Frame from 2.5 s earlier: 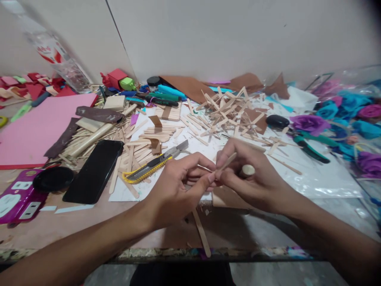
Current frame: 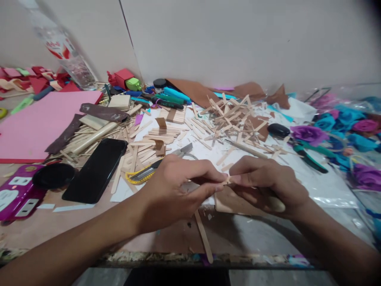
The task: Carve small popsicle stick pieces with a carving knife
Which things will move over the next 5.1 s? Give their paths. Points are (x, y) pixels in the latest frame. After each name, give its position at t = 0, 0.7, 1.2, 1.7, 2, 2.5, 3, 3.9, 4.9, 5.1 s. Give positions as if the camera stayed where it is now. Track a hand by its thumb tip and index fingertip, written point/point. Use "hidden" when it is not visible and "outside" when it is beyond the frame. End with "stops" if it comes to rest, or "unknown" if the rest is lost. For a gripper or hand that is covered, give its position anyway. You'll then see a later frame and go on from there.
wooden-handled carving knife: hidden (270, 195) (266, 177) (291, 160) (274, 170) (271, 175) (269, 178) (239, 160) (271, 181) (264, 178)
notched popsicle stick: (227, 180) (221, 172) (217, 171) (212, 189) (218, 192) (224, 188) (223, 187) (225, 191) (232, 205) (232, 205)
left hand: (225, 184)/(224, 185) (235, 179)/(217, 180) (226, 184)/(213, 180) (221, 196)/(221, 196) (217, 195)/(219, 199) (217, 192)/(230, 198) (217, 193)/(227, 199) (214, 188)/(226, 196) (235, 224)/(232, 203) (233, 225)/(232, 201)

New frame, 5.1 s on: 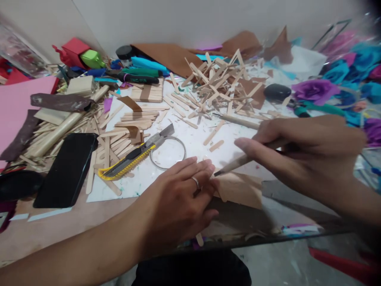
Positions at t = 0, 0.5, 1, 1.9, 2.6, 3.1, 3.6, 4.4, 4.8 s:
wooden-handled carving knife: (250, 156) (243, 168) (247, 170) (243, 172) (220, 182) (235, 157) (244, 174) (240, 171) (247, 169)
notched popsicle stick: (219, 188) (219, 188) (220, 188) (218, 185) (207, 176) (214, 182) stops
left hand: (219, 210)/(219, 184) (217, 211)/(219, 184) (211, 211)/(217, 186) (212, 209)/(220, 185) (211, 215)/(218, 186) (212, 215)/(219, 185) (208, 214)/(217, 186) (214, 218)/(218, 184) (213, 215)/(217, 184)
right hand: (238, 144)/(256, 159) (246, 166)/(252, 169) (244, 182)/(265, 191) (244, 172)/(248, 171) (218, 180)/(212, 176) (233, 164)/(225, 159) (257, 173)/(248, 180) (240, 176)/(230, 170) (243, 174)/(234, 168)

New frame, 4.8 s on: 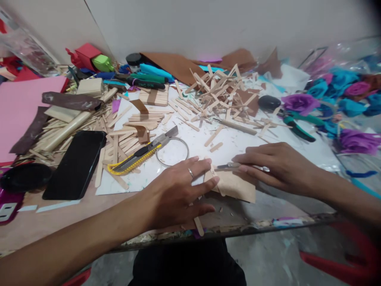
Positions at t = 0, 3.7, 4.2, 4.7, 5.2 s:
wooden-handled carving knife: (243, 167) hidden (234, 167) (237, 171) (227, 139)
left hand: (213, 207)/(217, 180) (212, 210)/(217, 181) (212, 209)/(217, 182) (214, 207)/(218, 180) (203, 180)/(217, 170)

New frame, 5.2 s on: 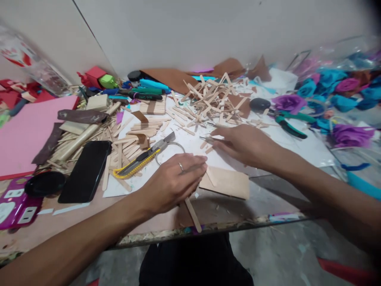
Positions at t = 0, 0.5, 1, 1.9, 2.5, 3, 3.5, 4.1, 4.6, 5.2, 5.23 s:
notched popsicle stick: (210, 174) (205, 172) (209, 164) (205, 168) (205, 171) (204, 177) (205, 175) (205, 165) (203, 167) (204, 171) (205, 171)
left hand: (199, 179)/(211, 170) (200, 172)/(206, 170) (206, 167)/(202, 171) (201, 162)/(198, 171) (204, 166)/(197, 176) (207, 171)/(202, 182) (204, 169)/(201, 180) (205, 168)/(201, 169) (207, 169)/(203, 174) (210, 171)/(206, 180) (210, 171)/(207, 180)
right hand: (215, 143)/(214, 139) (202, 183)/(210, 172) (209, 166)/(211, 171) (211, 168)/(213, 172) (210, 170)/(213, 174) (208, 177)/(209, 180) (213, 176)/(211, 178) (214, 175)/(209, 169) (211, 177)/(206, 171) (208, 177)/(212, 181) (208, 177)/(213, 181)

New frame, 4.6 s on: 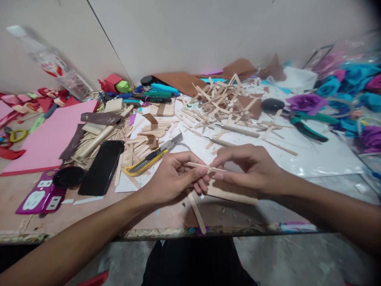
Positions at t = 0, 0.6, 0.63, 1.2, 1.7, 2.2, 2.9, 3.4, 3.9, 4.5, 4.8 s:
wooden-handled carving knife: (223, 143) (223, 143) (223, 143) (223, 143) (223, 143) (223, 143) (223, 143) (223, 143) (226, 145) (222, 154) (218, 164)
notched popsicle stick: (208, 167) (209, 171) (210, 171) (211, 170) (210, 170) (211, 172) (206, 168) (210, 166) (208, 165) (191, 151) (192, 151)
left hand: (212, 169)/(208, 174) (215, 171)/(211, 180) (215, 171)/(211, 180) (213, 169)/(202, 165) (213, 169)/(202, 161) (216, 173)/(207, 161) (220, 184)/(210, 154) (216, 181)/(215, 158) (220, 175)/(207, 165) (204, 155)/(190, 155) (206, 154)/(192, 158)
right hand: (216, 177)/(210, 171) (212, 177)/(217, 182) (213, 177)/(218, 181) (211, 176)/(210, 175) (212, 173)/(212, 175) (212, 172)/(215, 179) (213, 169)/(214, 171) (213, 170)/(214, 172) (220, 149)/(222, 145) (223, 156)/(213, 149) (218, 165)/(211, 162)

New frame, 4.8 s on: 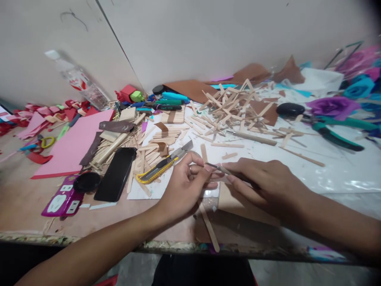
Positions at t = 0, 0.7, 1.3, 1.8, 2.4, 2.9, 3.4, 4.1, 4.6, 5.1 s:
wooden-handled carving knife: (233, 176) (239, 178) (242, 179) (242, 176) (244, 172) (248, 170) (247, 170) (242, 168) (242, 166) (248, 160)
notched popsicle stick: (205, 160) (209, 160) (209, 161) (208, 164) (211, 165) (211, 165) (212, 168) (212, 162) stops
left hand: (220, 165)/(204, 167) (221, 166)/(210, 173) (219, 170)/(207, 149) (209, 158)/(205, 166) (212, 163)/(210, 169) (211, 161)/(207, 167) (218, 167)/(212, 170) (215, 164)/(211, 164) (214, 165)/(210, 167) (214, 166)/(209, 171)
right hand: (233, 176)/(225, 171) (232, 178)/(225, 176) (237, 179)/(228, 176) (240, 175)/(231, 173) (240, 174)/(230, 171) (247, 175)/(231, 169) (246, 175)/(231, 168) (242, 169)/(227, 164) (241, 169)/(228, 162) (244, 164)/(232, 155)

